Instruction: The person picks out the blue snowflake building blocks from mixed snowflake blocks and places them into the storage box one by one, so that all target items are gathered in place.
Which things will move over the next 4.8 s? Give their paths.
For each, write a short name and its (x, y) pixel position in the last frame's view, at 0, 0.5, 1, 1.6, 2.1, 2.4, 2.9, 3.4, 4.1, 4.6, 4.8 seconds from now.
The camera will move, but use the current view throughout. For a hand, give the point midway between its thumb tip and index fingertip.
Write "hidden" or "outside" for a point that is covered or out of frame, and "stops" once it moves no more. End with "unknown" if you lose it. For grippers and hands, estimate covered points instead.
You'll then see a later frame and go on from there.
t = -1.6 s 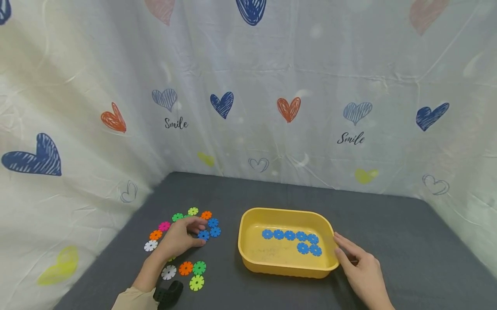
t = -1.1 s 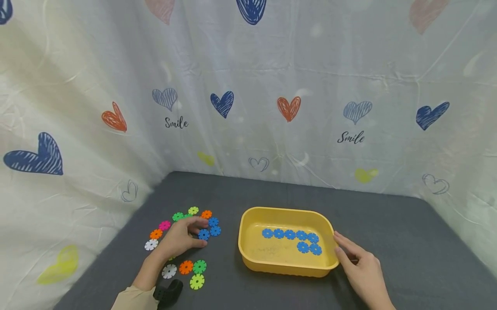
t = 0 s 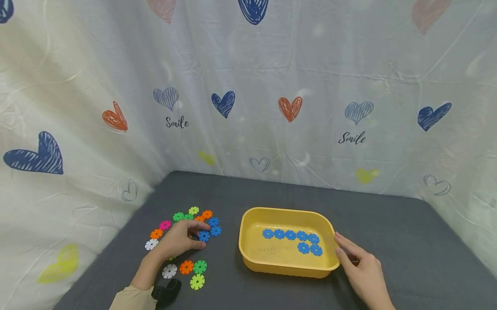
blue snowflake block: (203, 236) (204, 236) (204, 236) (204, 237) (205, 235) (206, 232) (208, 223) (216, 221) (250, 228) (274, 230) (279, 233)
left hand: (207, 238) (207, 238) (207, 238) (206, 239) (207, 238) (208, 234) (211, 225) (218, 221) (253, 229) (276, 232) (282, 234)

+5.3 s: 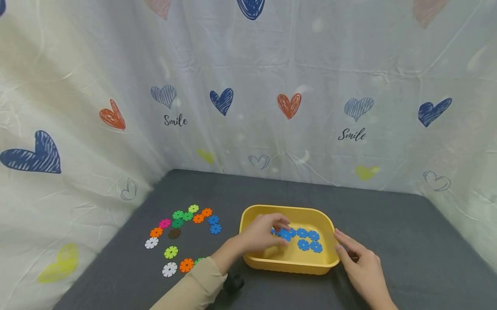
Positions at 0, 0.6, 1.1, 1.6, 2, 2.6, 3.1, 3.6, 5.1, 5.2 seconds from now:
blue snowflake block: (285, 235) (290, 242) stops
left hand: (289, 234) (292, 238) (292, 238) (292, 239) (292, 239) (292, 239) (292, 239) (290, 230) (212, 230) (211, 230)

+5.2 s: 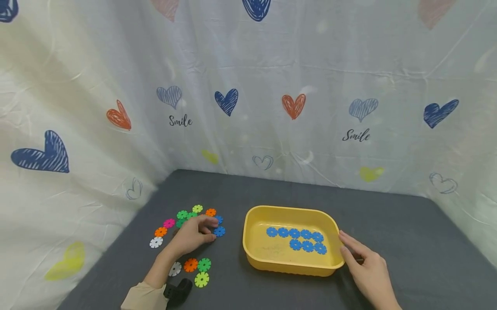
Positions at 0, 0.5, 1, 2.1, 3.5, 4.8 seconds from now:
blue snowflake block: (220, 232) (220, 236) (221, 241) (220, 245) (222, 238) (222, 225)
left hand: (216, 230) (218, 236) (220, 241) (222, 245) (222, 239) (223, 224)

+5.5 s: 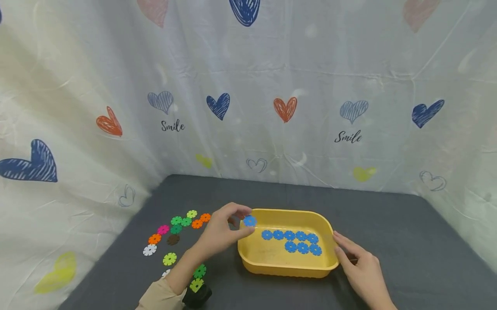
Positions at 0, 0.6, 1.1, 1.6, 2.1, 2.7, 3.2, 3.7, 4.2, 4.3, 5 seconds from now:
blue snowflake block: (249, 221) (280, 240) (277, 244) stops
left hand: (252, 222) (281, 240) (279, 244) (279, 246) (279, 246) (279, 242) (256, 219) (216, 216) (213, 220) (213, 222) (211, 225)

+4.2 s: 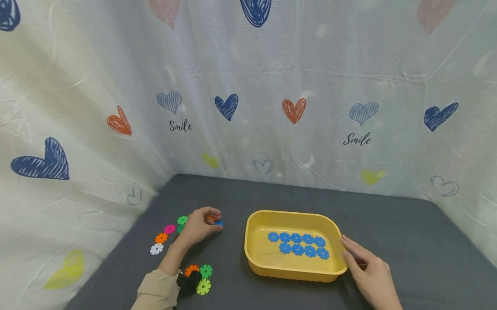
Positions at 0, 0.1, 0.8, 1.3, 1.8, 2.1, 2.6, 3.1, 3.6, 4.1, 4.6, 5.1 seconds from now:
blue snowflake block: (219, 223) (219, 224) (218, 227) (218, 226) (218, 228) (219, 229) (217, 230) (218, 230) (218, 230) (222, 218) (236, 212) (255, 223)
left hand: (220, 221) (219, 222) (217, 225) (219, 226) (220, 228) (220, 229) (222, 230) (221, 231) (220, 231) (225, 219) (238, 213) (258, 224)

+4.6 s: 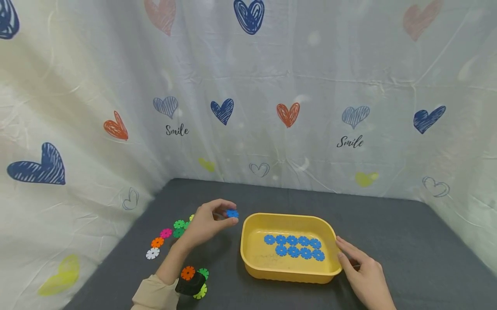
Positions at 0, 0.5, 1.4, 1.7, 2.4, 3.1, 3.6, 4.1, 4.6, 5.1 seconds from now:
blue snowflake block: (232, 214) (250, 224) (265, 247) (264, 252) (268, 250) stops
left hand: (234, 215) (253, 226) (267, 251) (268, 255) (271, 251) (271, 250) (271, 248) (261, 233) (237, 232) (223, 229)

